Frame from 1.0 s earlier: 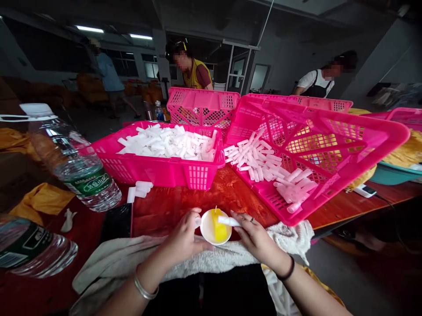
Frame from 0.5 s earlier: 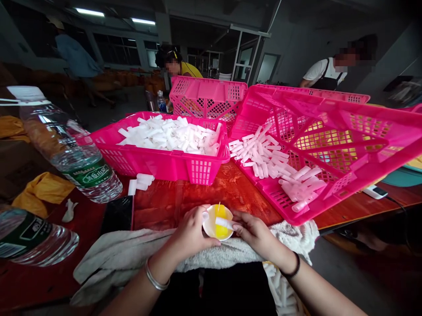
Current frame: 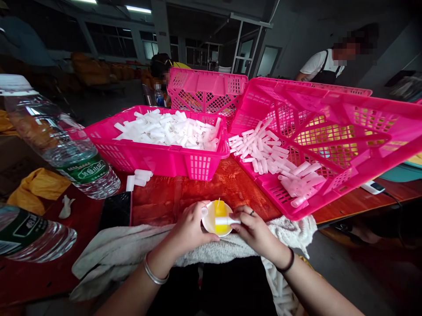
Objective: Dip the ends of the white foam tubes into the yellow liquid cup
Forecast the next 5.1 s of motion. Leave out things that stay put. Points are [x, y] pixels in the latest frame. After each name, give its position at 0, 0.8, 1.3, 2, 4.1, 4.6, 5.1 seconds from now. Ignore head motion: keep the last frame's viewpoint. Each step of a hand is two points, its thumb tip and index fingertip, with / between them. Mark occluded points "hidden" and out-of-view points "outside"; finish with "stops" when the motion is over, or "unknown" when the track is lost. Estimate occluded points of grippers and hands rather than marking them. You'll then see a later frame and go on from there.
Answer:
white tube: [226, 220] [226, 221] [234, 214] [233, 234] hidden hidden hidden
white tube cap: [204, 212] [204, 211] [199, 206] [220, 240] hidden hidden hidden
white tube: hidden hidden hidden hidden [250, 175] [229, 212] [226, 212]
white tube cap: [130, 183] [130, 183] [130, 183] [130, 183] [176, 214] [207, 211] [206, 212]
left hand: [216, 241]/[210, 206] [216, 241]/[210, 207] [207, 216]/[206, 206] [233, 241]/[227, 250] [168, 221]/[176, 210] [215, 242]/[210, 202] [213, 240]/[210, 205]
right hand: [233, 224]/[228, 220] [233, 225]/[231, 223] [240, 221]/[239, 215] [238, 218]/[244, 234] [255, 175]/[254, 175] [237, 218]/[232, 209] [232, 213]/[226, 207]

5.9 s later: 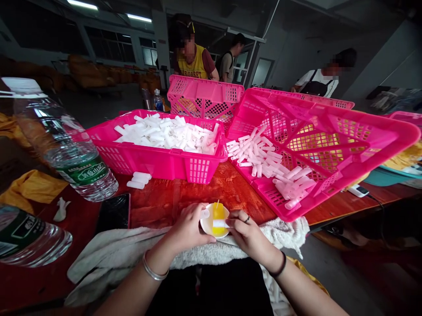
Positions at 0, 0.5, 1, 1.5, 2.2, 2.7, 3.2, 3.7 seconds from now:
white tube: [223, 224] [224, 222] [225, 224] [225, 224] [230, 213] [224, 219] [224, 223] [224, 225]
left hand: [212, 242]/[209, 208] [212, 241]/[209, 209] [212, 240]/[209, 209] [213, 241]/[209, 209] [207, 215]/[212, 205] [213, 241]/[208, 204] stops
right hand: [229, 228]/[226, 228] [230, 225]/[228, 221] [232, 223]/[229, 221] [236, 228]/[228, 230] [240, 214]/[235, 212] [230, 221]/[223, 218] [230, 228]/[227, 227] [229, 227]/[226, 218]

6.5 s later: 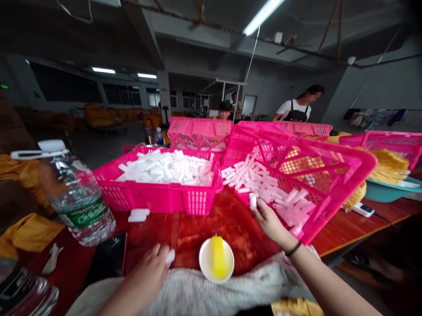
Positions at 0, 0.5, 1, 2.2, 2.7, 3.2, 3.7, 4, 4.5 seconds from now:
white tube: [253, 202] [230, 244] [226, 245] [225, 243] [225, 245] [226, 243] [233, 239] [234, 247] [239, 272]
white tube cap: [169, 257] [207, 247] [207, 250] [205, 252] [206, 252] [206, 253] [201, 248] [210, 251] [220, 277]
left hand: [165, 265]/[171, 254] [221, 292]/[210, 239] [219, 288]/[210, 245] [216, 287]/[210, 245] [216, 288]/[208, 245] [217, 288]/[207, 246] [211, 264]/[203, 240] [212, 255]/[216, 239] [222, 282]/[225, 277]
right hand: [251, 208]/[246, 205] [239, 248]/[229, 235] [233, 247]/[224, 243] [234, 246]/[228, 248] [233, 248]/[227, 245] [233, 249]/[229, 240] [241, 245]/[237, 238] [245, 253]/[240, 241] [244, 279]/[237, 268]

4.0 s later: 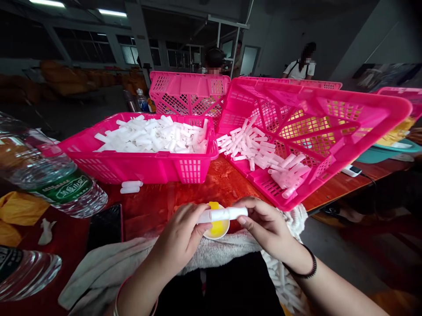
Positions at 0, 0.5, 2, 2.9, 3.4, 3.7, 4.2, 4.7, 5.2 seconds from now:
white tube: [229, 213] [234, 237] hidden hidden hidden hidden hidden hidden hidden
white tube cap: [204, 217] [215, 243] hidden hidden hidden hidden hidden hidden hidden
white tube cap: hidden hidden [152, 194] [200, 214] [201, 215] [200, 216] [201, 216] [199, 216] [197, 214]
left hand: [206, 221]/[209, 207] [217, 246]/[219, 240] [148, 199]/[153, 193] [214, 245]/[205, 212] [217, 245]/[205, 213] [217, 245]/[206, 214] [216, 243]/[204, 212] [214, 242]/[204, 212] [213, 235]/[199, 211]
right hand: [240, 218]/[236, 208] [240, 244]/[232, 235] [246, 155]/[244, 161] [227, 209]/[219, 202] [227, 211]/[223, 209] [227, 211]/[222, 206] [228, 213]/[223, 213] [227, 212]/[221, 212] [232, 212]/[226, 212]

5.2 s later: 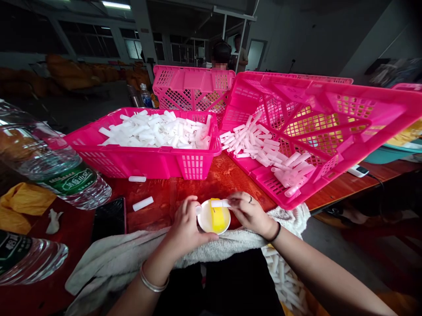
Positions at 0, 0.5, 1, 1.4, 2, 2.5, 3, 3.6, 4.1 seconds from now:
white tube: [222, 203] [230, 217] [226, 193] [220, 201] [219, 205] [221, 204] [228, 203] [229, 213] [230, 224]
white tube cap: [198, 210] [209, 217] [196, 214] [201, 209] [201, 210] [201, 210] [197, 206] [206, 217] [213, 228]
left hand: [214, 231]/[201, 206] [209, 222]/[211, 207] [209, 230]/[198, 205] [212, 237]/[203, 207] [213, 238]/[203, 208] [213, 238]/[203, 207] [198, 211]/[201, 205] [205, 221]/[209, 208] [213, 233]/[217, 226]
right hand: [233, 209]/[228, 208] [238, 221]/[232, 213] [230, 191]/[227, 190] [227, 203]/[220, 199] [225, 208]/[221, 208] [227, 206]/[222, 200] [235, 208]/[232, 200] [233, 218]/[228, 211] [235, 231]/[227, 222]

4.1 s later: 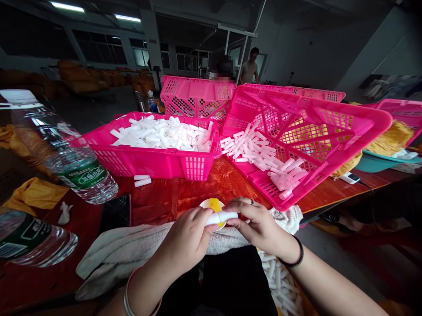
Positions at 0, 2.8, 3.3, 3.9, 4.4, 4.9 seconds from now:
white tube cap: [142, 183] [142, 183] [144, 181] [180, 212] [204, 212] [204, 213]
white tube: hidden hidden hidden [251, 162] [227, 209] [222, 210]
left hand: [212, 223]/[216, 218] [248, 251]/[252, 234] [138, 184]/[142, 179] [176, 210]/[181, 210] [215, 236]/[205, 203] [213, 236]/[205, 205]

